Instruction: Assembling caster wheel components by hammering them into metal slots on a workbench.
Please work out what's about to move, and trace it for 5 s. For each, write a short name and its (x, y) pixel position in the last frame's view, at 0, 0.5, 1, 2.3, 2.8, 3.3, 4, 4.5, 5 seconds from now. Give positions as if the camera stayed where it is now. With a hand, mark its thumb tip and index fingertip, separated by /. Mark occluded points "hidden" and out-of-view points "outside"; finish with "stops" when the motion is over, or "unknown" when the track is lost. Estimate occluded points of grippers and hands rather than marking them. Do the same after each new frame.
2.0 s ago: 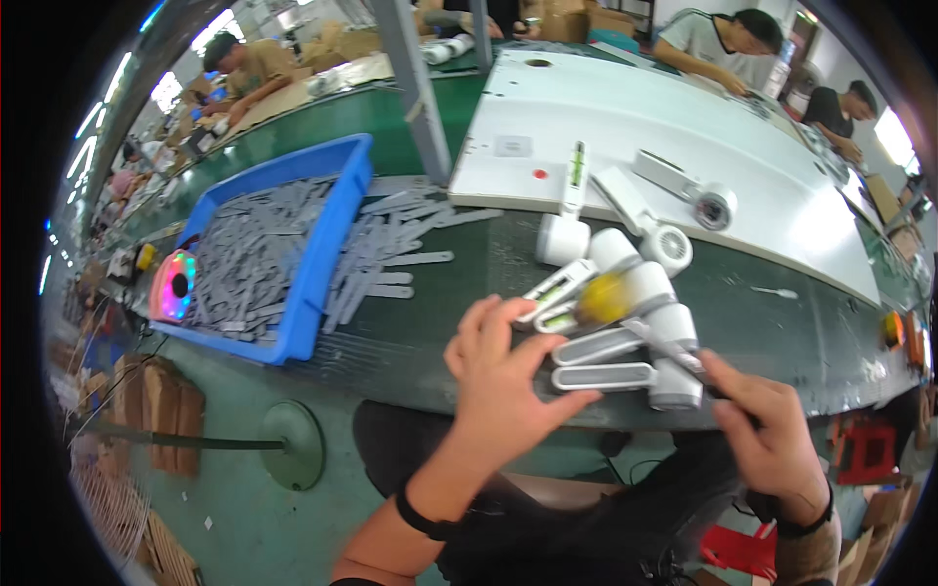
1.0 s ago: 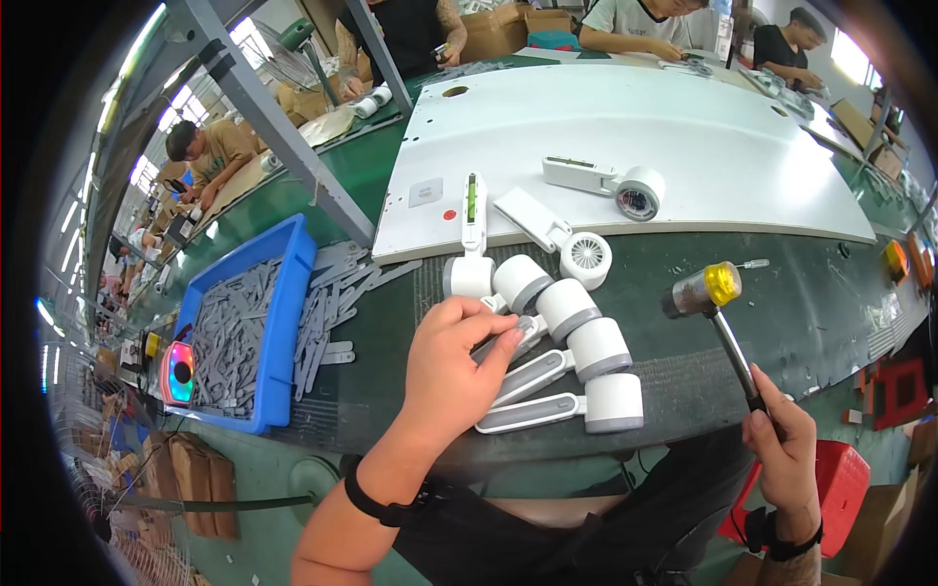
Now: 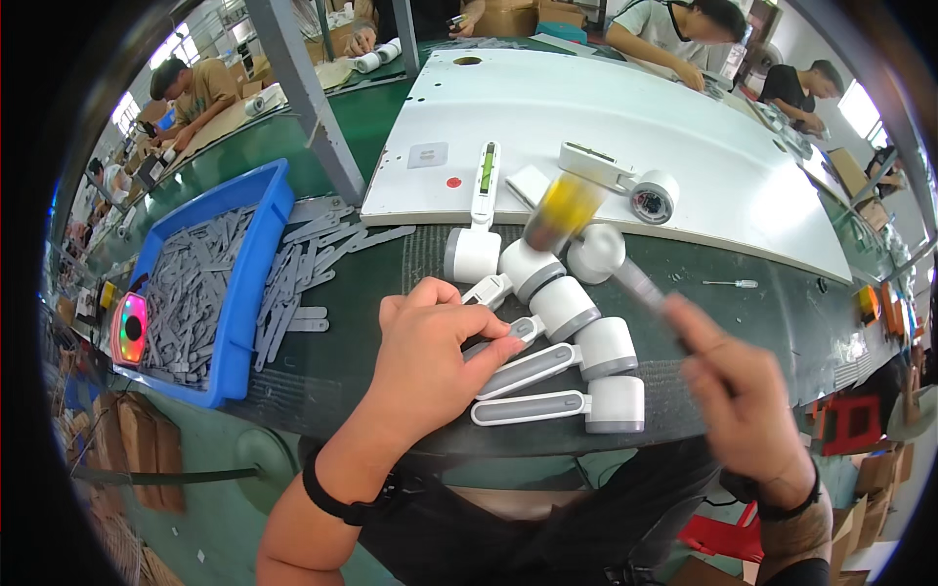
yellow-headed mallet: (608, 256) (576, 322) (558, 303) (549, 347) (529, 386) (540, 404) (490, 398) (668, 351) (693, 342)
white handheld fan: (577, 404) (577, 404) (577, 404) (532, 407) stops
white handheld fan: (536, 324) (536, 324) (525, 327) (512, 365) (513, 367) (523, 363) (513, 364) stops
gray plastic cover strip: (495, 340) (491, 346) (491, 352) (468, 383) (461, 393) (466, 390) stops
gray plastic cover strip: hidden hidden hidden hidden hidden hidden hidden (312, 319) (461, 304)
left hand: (508, 355)/(498, 341) (504, 360)/(491, 352) (516, 424)/(465, 359) (481, 438)/(444, 385) (482, 431)/(443, 360) (485, 436)/(450, 393) (483, 427)/(418, 345) (321, 342)/(323, 325) (455, 312)/(464, 287)
right hand: (676, 372)/(655, 311) (669, 388)/(639, 339) (677, 391)/(652, 322) (635, 447)/(606, 390) (638, 456)/(606, 406) (632, 461)/(605, 410) (594, 464)/(552, 416) (692, 443)/(690, 389) (710, 431)/(709, 389)

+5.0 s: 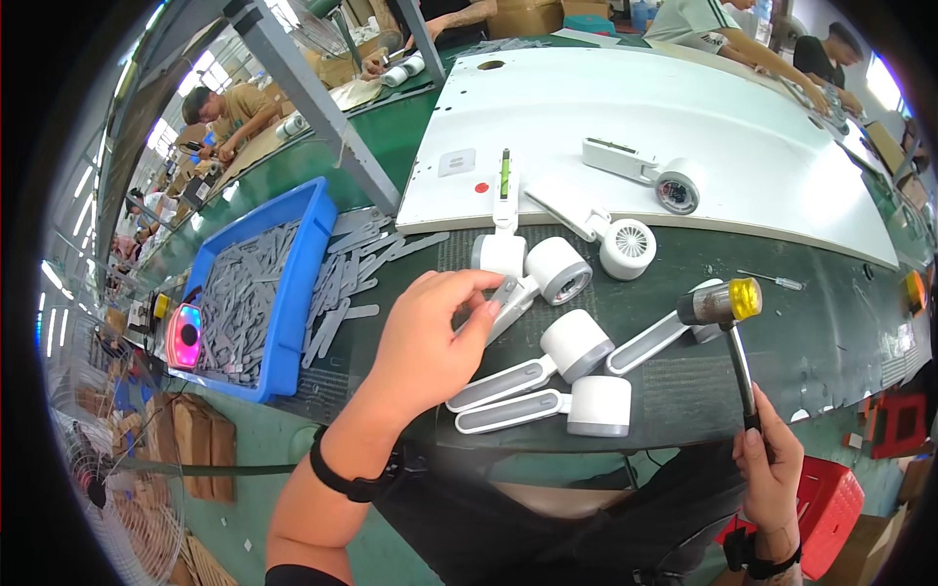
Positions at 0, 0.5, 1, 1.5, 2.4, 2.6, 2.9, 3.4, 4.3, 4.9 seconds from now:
yellow-headed mallet: (733, 337) (703, 334) (537, 307) (548, 264) (490, 311) (468, 343) (538, 250) (842, 282) (873, 372) (849, 385)
white handheld fan: (558, 404) (558, 404) (558, 404) (558, 404) (558, 404) (558, 404) (558, 404) (543, 446) (782, 372) hidden
white handheld fan: (667, 331) (667, 331) (667, 331) (667, 331) (667, 331) (667, 331) (667, 331) (667, 331) (783, 244) hidden
white handheld fan: (542, 365) (542, 365) (542, 365) (542, 365) (542, 365) (542, 365) (542, 365) (526, 390) (786, 324) hidden
white handheld fan: (528, 287) (532, 297) (497, 316) (483, 318) (486, 326) (482, 328) (473, 328) (548, 324) (850, 291) hidden
gray plastic cover strip: (498, 385) (498, 385) (498, 385) (498, 385) (498, 385) (498, 385) (498, 385) (470, 424) (772, 325) hidden
gray plastic cover strip: (491, 303) (484, 312) (484, 324) (483, 332) (489, 337) (484, 338) (474, 336) (474, 356) (779, 281) hidden
left hand: (485, 311)/(492, 287) (490, 318)/(494, 291) (497, 333)/(475, 292) (474, 362)/(456, 340) (478, 366)/(454, 349) (478, 370)/(452, 352) (474, 405)/(459, 333) (513, 480)/(486, 406) (761, 379)/(773, 313) (617, 116)/(624, 96)
right hand: (748, 433)/(750, 388) (730, 433)/(734, 381) (651, 371)/(614, 320) (652, 380)/(618, 311) (599, 395)/(556, 340) (582, 408)/(533, 355) (647, 364)/(628, 291) (827, 383)/(831, 343) (840, 438)/(848, 412) (818, 446)/(827, 422)

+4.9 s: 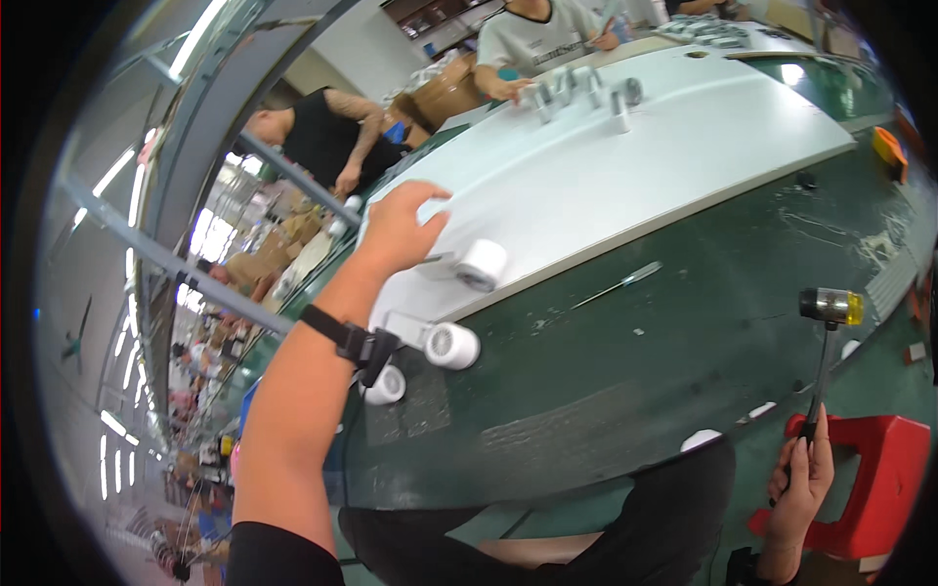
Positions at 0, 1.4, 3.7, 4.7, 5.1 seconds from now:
yellow-headed mallet: (828, 344) (794, 368) (728, 369) (514, 430) (469, 422)
white handheld fan: (381, 378) (453, 402) (484, 436) (487, 436) (498, 436)
white handheld fan: (431, 337) (440, 371) (390, 428) stops
gray plastic cover strip: hidden hidden (350, 367) (415, 460) (423, 462)
left hand: (438, 226)/(440, 202) (426, 389)/(433, 370) (354, 370)/(348, 370) (420, 459)/(413, 452) (434, 460)/(426, 457)
right hand: (800, 440)/(814, 402) (684, 460)/(691, 447) (672, 478)/(675, 449) (566, 512)/(556, 455) (524, 510)/(492, 455)

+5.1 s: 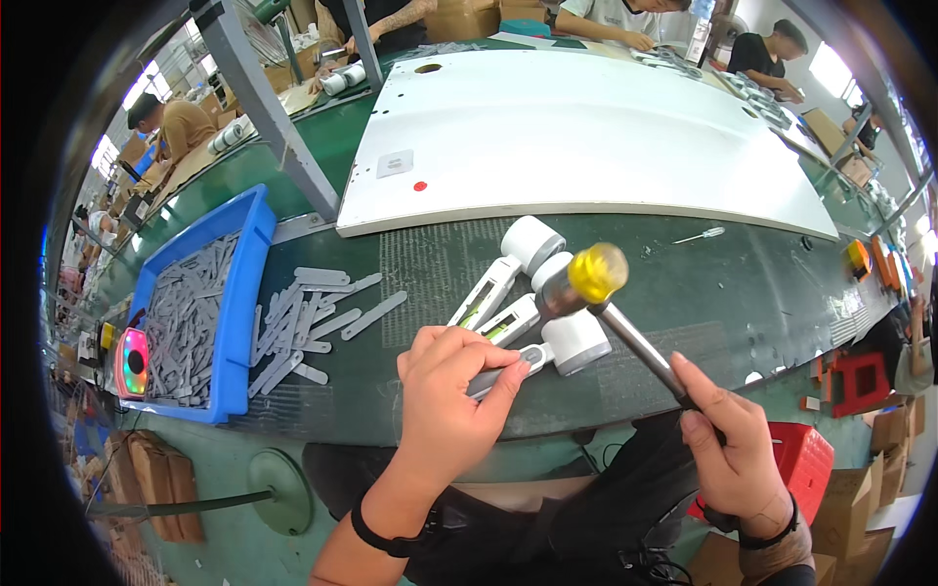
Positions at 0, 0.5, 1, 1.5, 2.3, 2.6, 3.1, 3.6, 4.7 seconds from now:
yellow-headed mallet: (619, 322) (579, 349) (579, 320) (513, 387) (374, 359) (361, 379) (373, 346) (554, 382) (637, 386)
white handheld fan: (542, 355) (547, 353) (544, 343) (539, 323) (480, 363) (476, 366) (516, 361) (544, 344) (535, 354)
gray plastic cover strip: (501, 372) (501, 375) (498, 371) (501, 356) (468, 376) (463, 380) (492, 379) (504, 366) (500, 371)
left hand: (519, 370)/(509, 365) (523, 378)/(504, 369) (486, 399)/(459, 379) (486, 379)/(451, 358) (493, 394)/(457, 362) (489, 392)/(461, 362) (489, 389)/(462, 366) (497, 390)/(473, 371) (427, 335)/(412, 312)
right hand: (677, 420)/(667, 358) (676, 414)/(651, 356) (662, 425)/(632, 371) (621, 427)/(579, 382) (484, 379)/(479, 358) (477, 381)/(477, 365) (481, 389)/(478, 351) (646, 434)/(623, 384) (683, 471)/(685, 417)

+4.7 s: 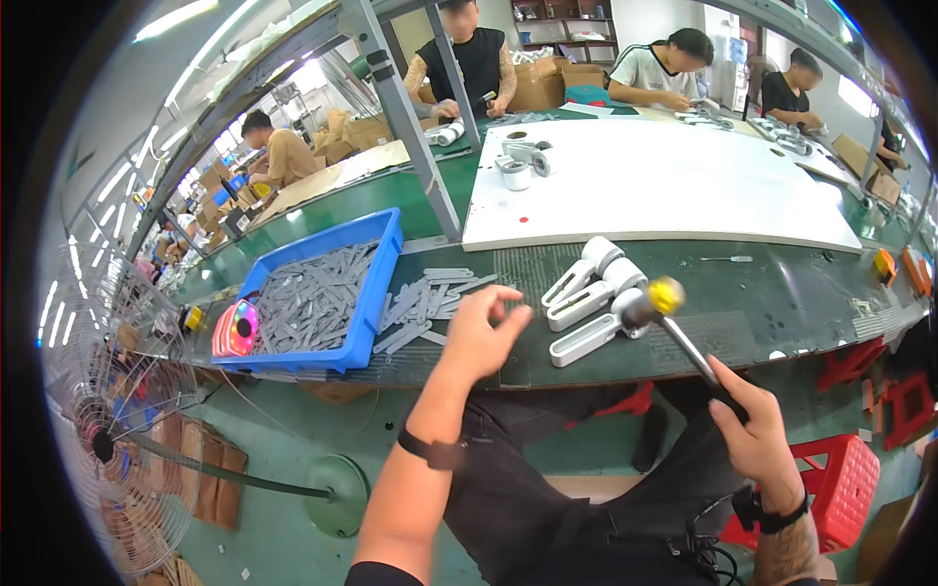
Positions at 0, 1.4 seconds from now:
yellow-headed mallet: (677, 337) (710, 275)
gray plastic cover strip: (506, 305) (583, 295)
left hand: (531, 317)/(520, 303) (590, 299)/(583, 288)
right hand: (719, 409)/(714, 359) (735, 355)/(739, 308)

